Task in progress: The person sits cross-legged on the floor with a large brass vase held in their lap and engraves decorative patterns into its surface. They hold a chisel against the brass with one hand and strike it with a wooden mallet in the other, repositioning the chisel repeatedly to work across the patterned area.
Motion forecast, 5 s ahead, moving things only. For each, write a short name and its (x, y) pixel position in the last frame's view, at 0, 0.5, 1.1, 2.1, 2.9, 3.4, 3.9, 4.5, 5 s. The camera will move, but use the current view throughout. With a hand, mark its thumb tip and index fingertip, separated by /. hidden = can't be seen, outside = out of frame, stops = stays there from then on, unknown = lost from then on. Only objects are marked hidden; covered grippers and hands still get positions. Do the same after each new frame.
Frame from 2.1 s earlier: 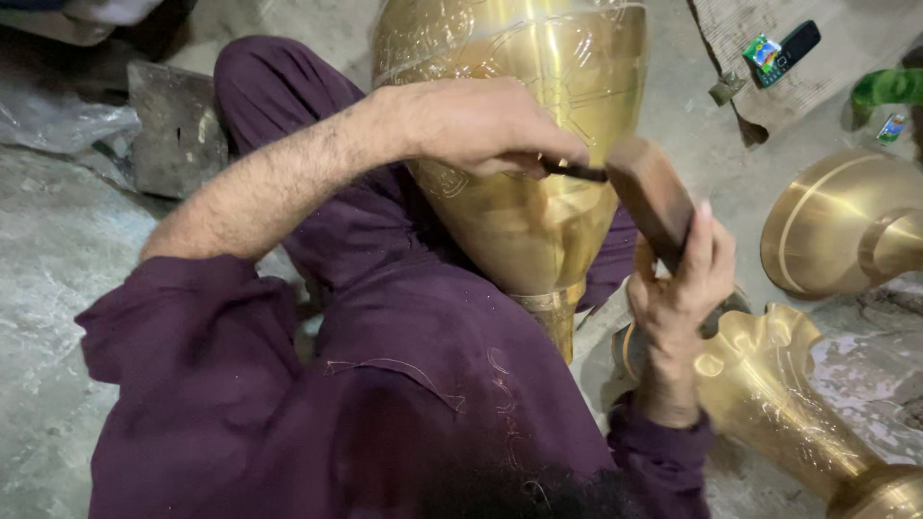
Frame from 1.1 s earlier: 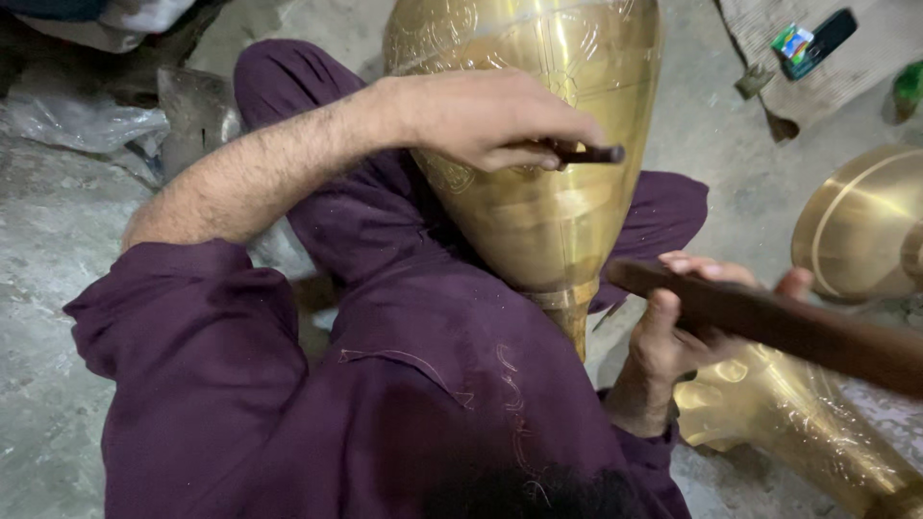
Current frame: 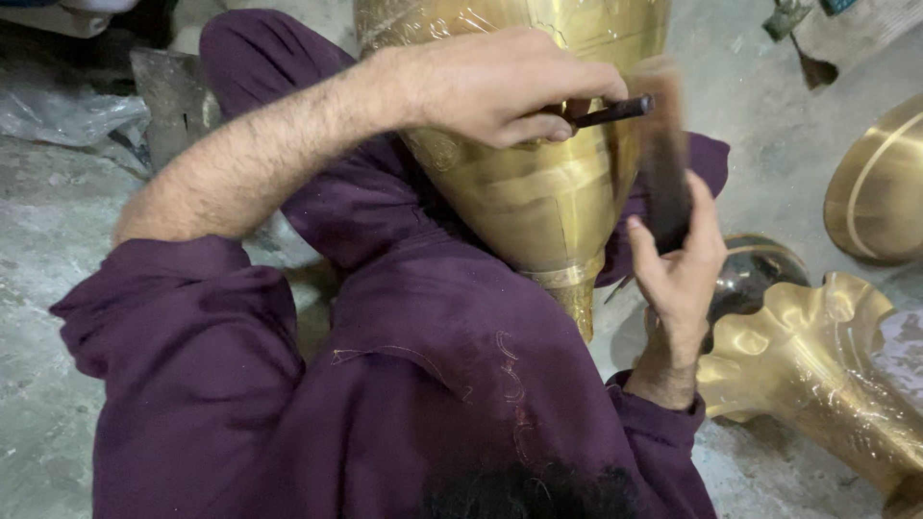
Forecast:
dark metal chisel: (603, 114) (601, 141) (588, 123) (500, 99) (519, 96) (584, 122) (587, 175) (476, 57) (494, 34)
flat wooden mallet stick: (665, 166) (744, 181) (715, 142) (646, 47) (673, 15) (702, 157) (680, 272) (711, 170) (718, 154)
left hand: (568, 142)/(622, 103) (559, 154)/(613, 135) (555, 144)/(595, 110) (515, 132)/(504, 83) (521, 130)/(520, 85) (551, 144)/(603, 110) (546, 159)/(584, 169) (486, 99)/(491, 45) (500, 79)/(499, 3)
right hand: (639, 220)/(691, 178) (648, 221)/(723, 186) (712, 192)/(803, 132) (786, 91)/(761, 13) (758, 61)/outside (695, 184)/(758, 141) (623, 223)/(690, 223) (638, 209)/(678, 187) (643, 200)/(675, 182)

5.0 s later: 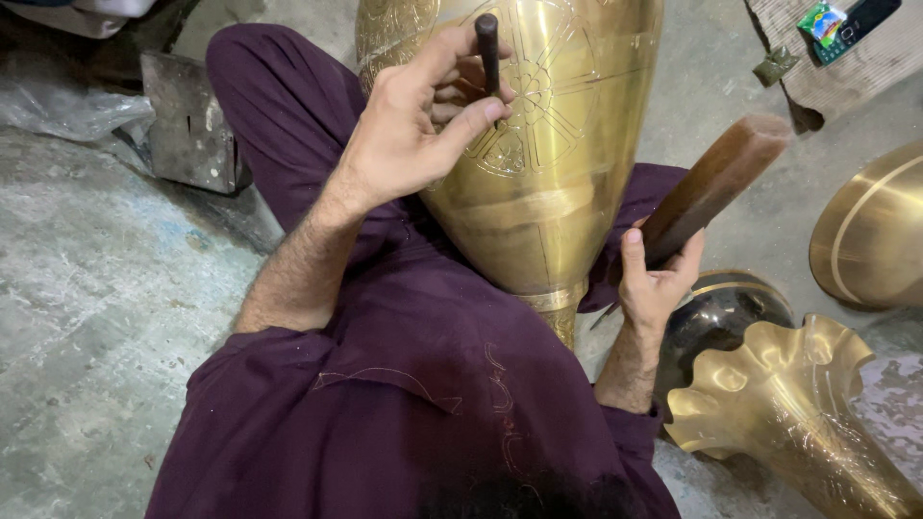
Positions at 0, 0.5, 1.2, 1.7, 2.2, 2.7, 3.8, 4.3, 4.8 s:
dark metal chisel: (490, 63) (521, 59) (511, 60) (528, 56) (541, 54) (551, 65) (558, 59) (535, 67) (529, 61)
flat wooden mallet stick: (707, 190) (698, 178) (798, 39) (702, 22) (729, 25) (688, 29) (774, 15) (663, 9) outside
left hand: (494, 106)/(496, 36) (526, 103)/(526, 36) (522, 101)/(502, 31) (528, 99)/(524, 31) (535, 97)/(536, 20) (542, 97)/(555, 33) (548, 98)/(562, 26) (537, 98)/(527, 38) (536, 97)/(525, 30)
right hand: (632, 230)/(664, 214) (631, 225)/(674, 196) (745, 82)/(786, 9) (712, 44)/(746, 13) (748, 74)/(767, 20) (742, 85)/(790, 6) (748, 74)/outside (742, 39)/outside (737, 15)/outside

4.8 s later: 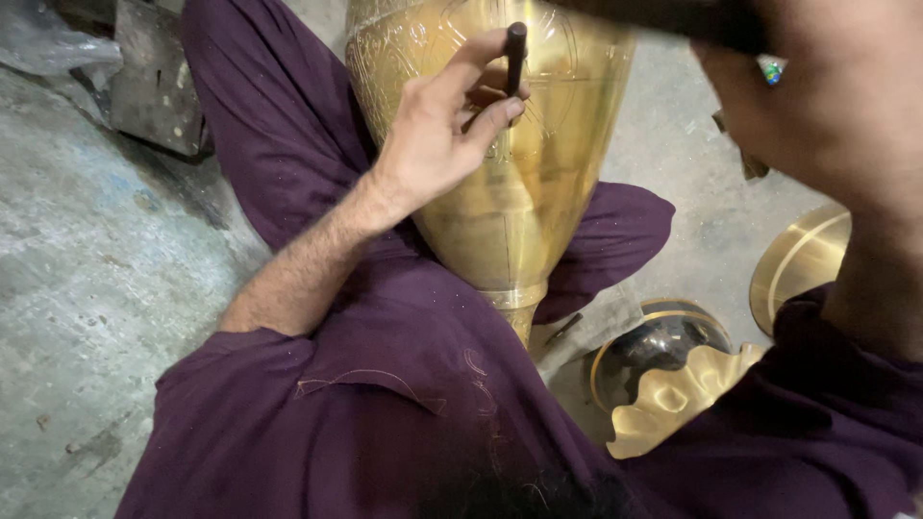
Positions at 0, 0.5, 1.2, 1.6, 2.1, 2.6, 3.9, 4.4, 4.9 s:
dark metal chisel: (515, 66) (533, 65) (511, 74) (493, 84) (477, 105) (484, 101) (488, 99) (481, 106) (484, 116)
flat wooden mallet stick: (678, 17) (758, 41) (761, 18) (692, 7) (573, 14) hidden (561, 23) (549, 23) (633, 64)
left hand: (517, 102)/(514, 35) (522, 102)/(530, 40) (514, 109)/(505, 49) (502, 112)/(483, 64) (496, 128)/(476, 97) (500, 121)/(482, 75) (498, 126)/(483, 70) (501, 132)/(480, 86) (498, 134)/(479, 105)
right hand: (702, 46)/(724, 15) (717, 68)/(739, 40) (681, 50)/(692, 22) (667, 26)/(682, 18) (659, 31)/outside unknown

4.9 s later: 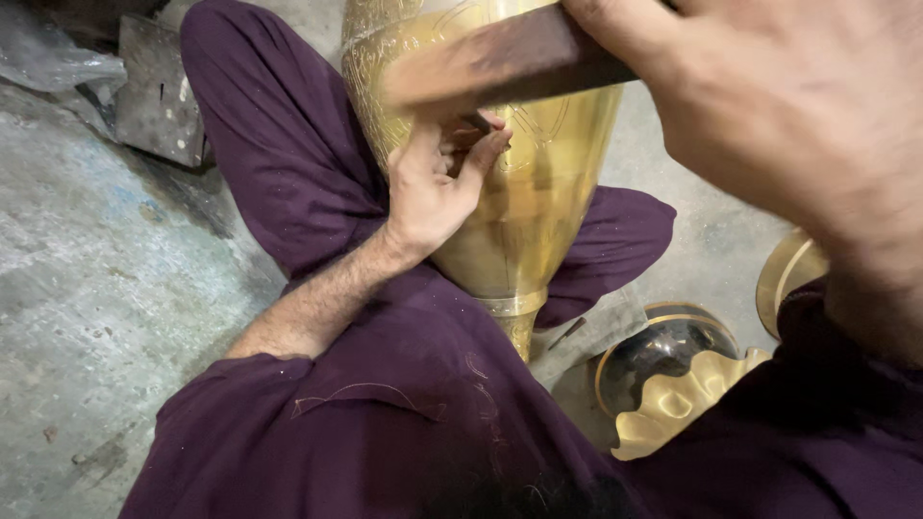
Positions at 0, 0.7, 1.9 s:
flat wooden mallet stick: (630, 70) (713, 105) (636, 216)
left hand: (495, 141)/(476, 113) (217, 178)/(229, 184) (297, 260)/(298, 277)

